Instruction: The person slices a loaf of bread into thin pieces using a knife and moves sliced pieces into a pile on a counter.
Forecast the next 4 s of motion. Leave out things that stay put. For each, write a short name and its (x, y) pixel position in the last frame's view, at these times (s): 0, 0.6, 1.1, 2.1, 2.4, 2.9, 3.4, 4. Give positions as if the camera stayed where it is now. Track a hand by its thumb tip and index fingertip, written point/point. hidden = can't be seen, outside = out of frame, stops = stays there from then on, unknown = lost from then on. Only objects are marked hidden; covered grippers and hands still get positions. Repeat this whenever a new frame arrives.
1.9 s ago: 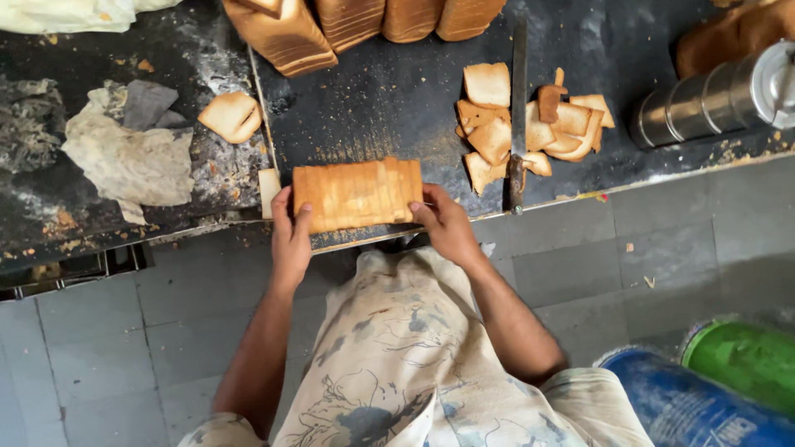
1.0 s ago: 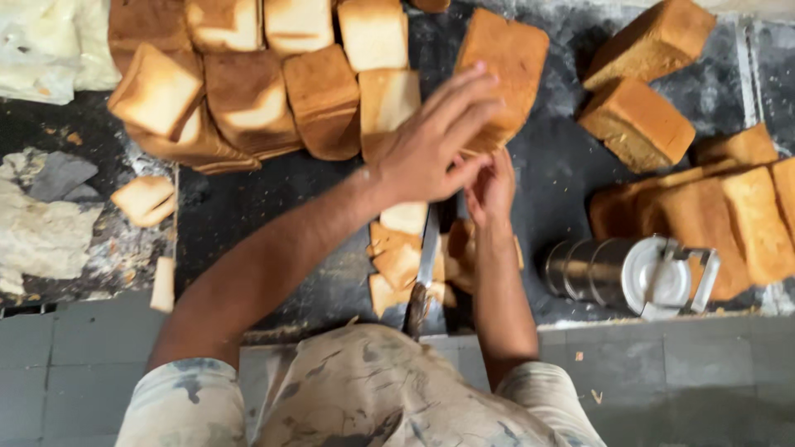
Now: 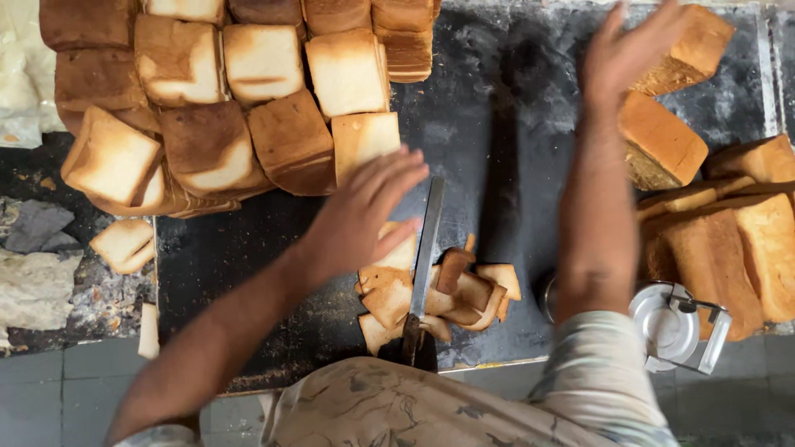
whole golden bread loaf: (658, 140) (608, 150) (600, 163) (247, 367) (227, 353) (210, 352) (197, 361) (187, 368)
long bread knife: (424, 267) (424, 267) (424, 267) (424, 267) (424, 267) (406, 268) (295, 323) (273, 340)
left hand: (417, 221)/(420, 167) (318, 307)/(304, 257) (306, 326)/(291, 280) (187, 413)/(152, 351) (182, 379)/(158, 341) (258, 351)/(242, 317) (248, 340)/(243, 328) (239, 347)/(236, 337)
right hand: (626, 10)/outside (596, 122)/(704, 69) (576, 172)/(632, 90) (293, 394)/(293, 372) (313, 385)/(329, 366) (394, 334)/(405, 323) (279, 420)/(289, 416) (256, 446)/(268, 446)

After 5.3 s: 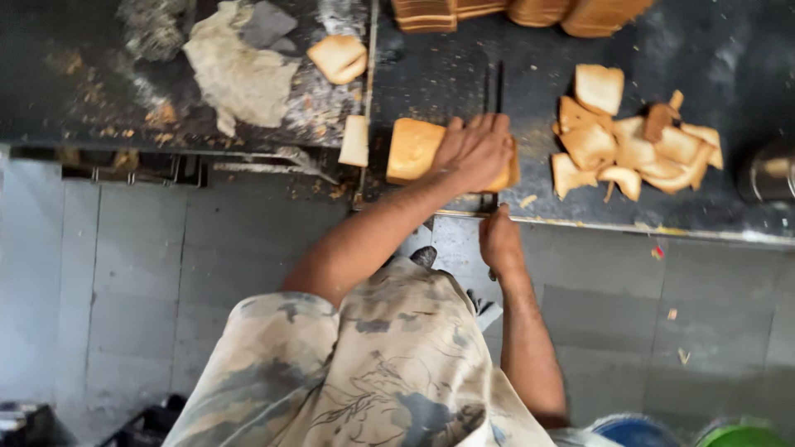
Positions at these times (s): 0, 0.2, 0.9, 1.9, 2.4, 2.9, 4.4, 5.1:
long bread knife: (497, 159) (494, 210) (495, 179) (541, 165) (506, 163) (501, 140) (498, 152) (496, 203)
bread heel slice: hidden hidden (525, 160) (546, 166) (558, 165) stops
left hand: (507, 141)/(499, 131) (506, 134)/(498, 121) (511, 136)/(503, 125) (493, 135)/(492, 126) (495, 137)/(491, 129) (497, 141)/(494, 130) (495, 132)/(495, 126) (488, 136)/(483, 132)
right hand: (487, 226)/(494, 225) (486, 263)/(493, 262) (483, 229)/(493, 232) (520, 233)/(530, 234) (495, 240)/(505, 241) (488, 226)/(498, 225) (483, 222)/(494, 222) (481, 277)/(493, 276)

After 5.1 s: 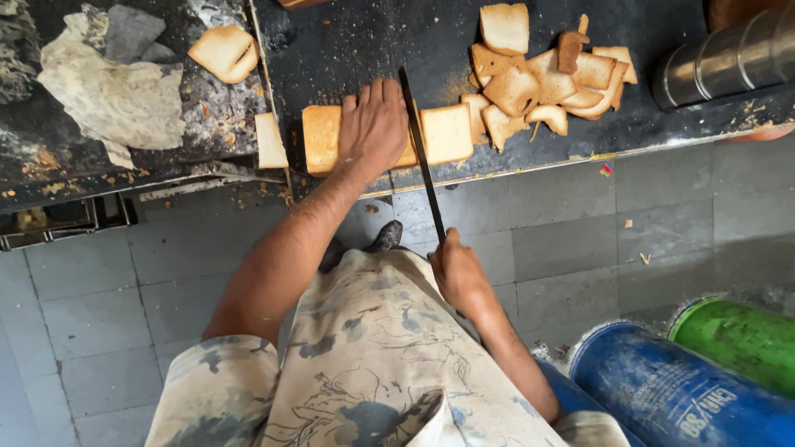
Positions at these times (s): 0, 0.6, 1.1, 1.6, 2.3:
long bread knife: (425, 171) (405, 119) (397, 140) (414, 138) (414, 174)
right hand: (433, 247)/(445, 243) (415, 206)/(423, 200) (411, 210)/(418, 204) (424, 228)/(437, 225) (418, 236)/(428, 229)

